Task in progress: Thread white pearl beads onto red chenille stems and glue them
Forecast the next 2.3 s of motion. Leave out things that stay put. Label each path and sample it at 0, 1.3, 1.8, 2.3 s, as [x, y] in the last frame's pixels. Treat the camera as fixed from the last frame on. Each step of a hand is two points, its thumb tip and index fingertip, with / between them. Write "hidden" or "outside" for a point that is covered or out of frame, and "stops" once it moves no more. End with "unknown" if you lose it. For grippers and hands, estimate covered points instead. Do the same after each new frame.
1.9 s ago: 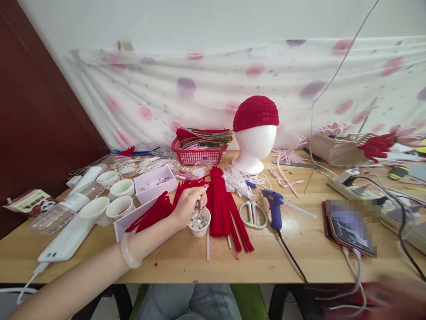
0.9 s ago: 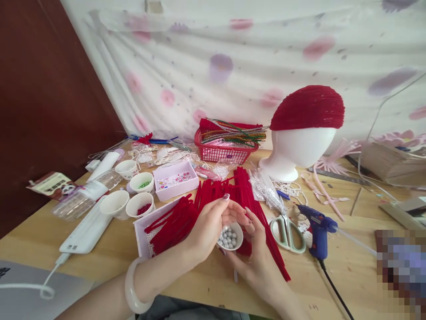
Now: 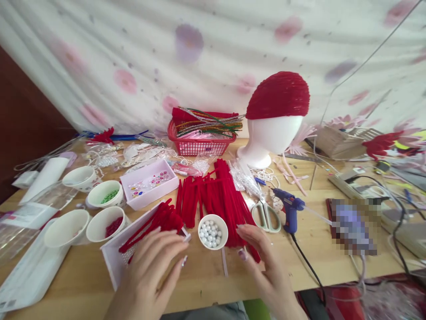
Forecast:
red chenille stem: hidden [259, 200] [264, 221] [258, 226]
left hand: [178, 258]/[191, 243] [211, 224]/[217, 231] [224, 216]/[227, 215] [226, 218]/[222, 211]
right hand: [242, 249]/[239, 231] [242, 198]/[236, 197] [249, 224]/[239, 224] [235, 227]/[229, 233]

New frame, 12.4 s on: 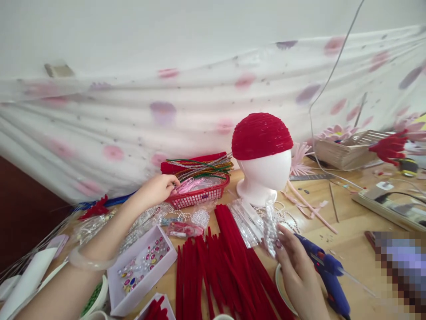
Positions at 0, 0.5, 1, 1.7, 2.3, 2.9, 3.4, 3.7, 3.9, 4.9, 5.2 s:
clear packet of white pearls: [270, 228] [277, 232] [284, 236] [278, 240] [288, 279] [277, 274] [277, 269] [276, 267] [270, 258] [268, 264] [268, 264]
clear packet of white pearls: [245, 227] [245, 227] [245, 227] [245, 227] [245, 227] [245, 227] [245, 227] [246, 225] [246, 225] [229, 261] [228, 263]
long clear plastic packet: [253, 219] [253, 219] [253, 219] [253, 219] [265, 218] [261, 217] [257, 219] [260, 223] stops
left hand: [172, 186]/[182, 188] [176, 183]/[182, 184] [182, 183]/[186, 184] [201, 215]/[205, 220] [245, 206]/[252, 212] [235, 212]/[237, 211] [241, 213]/[237, 209] [239, 205]/[239, 206] [238, 197]/[240, 196] [225, 243]/[222, 219] [221, 239]/[218, 217]

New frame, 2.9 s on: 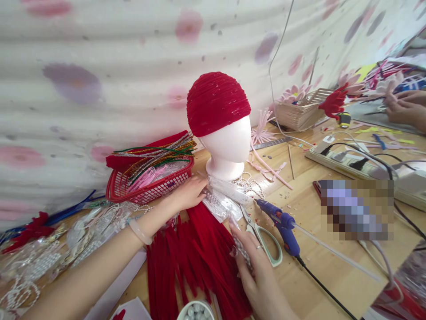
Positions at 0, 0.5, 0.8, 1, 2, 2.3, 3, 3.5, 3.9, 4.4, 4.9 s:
clear packet of white pearls: [241, 244] [243, 237] [242, 236] [236, 229] [222, 250] [222, 250] [235, 232] [219, 289] outside [220, 309] outside
clear packet of white pearls: [216, 207] [216, 207] [214, 204] [210, 206] [185, 256] [188, 256] [198, 226] hidden hidden hidden hidden
left hand: [204, 192]/[207, 191] [210, 192]/[207, 188] [206, 186]/[205, 187] [201, 179]/[202, 178] [178, 239]/[178, 210] [176, 235]/[176, 208] [189, 208]/[188, 194] [217, 254]/[218, 217] outside outside/[165, 286] outside/[171, 319]
right hand: [238, 252]/[229, 227] [238, 250]/[231, 231] [236, 251]/[231, 229] [232, 254]/[226, 231] [196, 292]/[206, 261] [218, 276]/[215, 265] [237, 237]/[237, 219] [221, 289]/[212, 256] outside/[200, 319] [232, 301]/[223, 281] outside/[220, 319]

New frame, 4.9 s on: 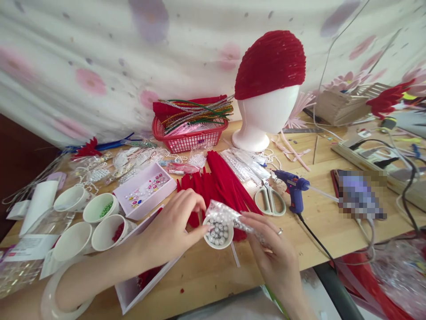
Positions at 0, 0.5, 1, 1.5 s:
clear packet of white pearls: [233, 220] [250, 213] [250, 208] [245, 212]
white pearl bead: hidden hidden [228, 207] [222, 178]
left hand: [208, 228]/[207, 213] [221, 226]/[216, 235] [226, 208]/[231, 205] [219, 195]/[226, 188]
right hand: [250, 230]/[240, 221] [259, 220]/[252, 212] [256, 220]/[244, 206] [249, 221]/[237, 221]

